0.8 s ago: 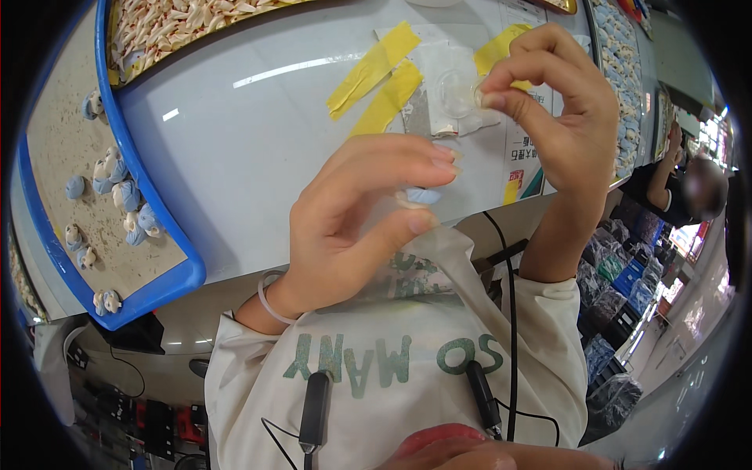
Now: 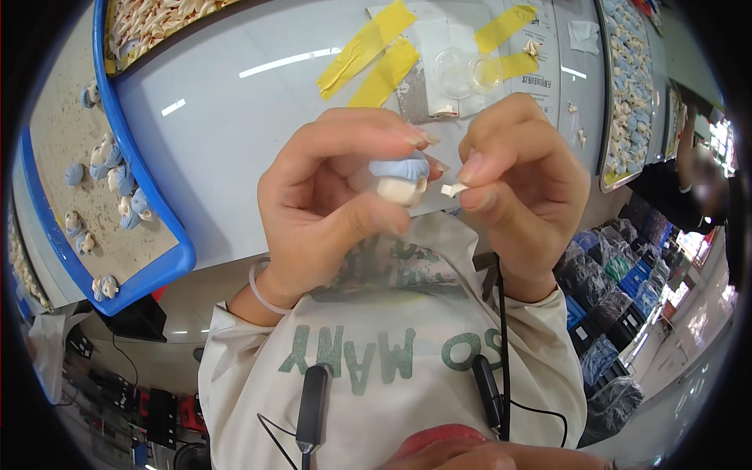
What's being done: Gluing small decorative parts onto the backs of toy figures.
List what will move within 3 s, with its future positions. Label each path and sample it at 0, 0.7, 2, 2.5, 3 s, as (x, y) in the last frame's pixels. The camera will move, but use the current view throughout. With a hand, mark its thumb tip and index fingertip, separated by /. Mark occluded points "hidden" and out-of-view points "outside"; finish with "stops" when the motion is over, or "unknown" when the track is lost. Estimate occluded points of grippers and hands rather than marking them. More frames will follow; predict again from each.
blue and cream toy figure: (399, 177) (415, 197) (638, 126) hidden hidden
left hand: (412, 231)/(395, 139) (422, 242)/(406, 162) (428, 212)/(424, 172) (396, 205)/(405, 178) (561, 447)/(590, 440)
right hand: (461, 212)/(477, 174) (440, 215)/(466, 164) (626, 127)/(631, 114) unknown

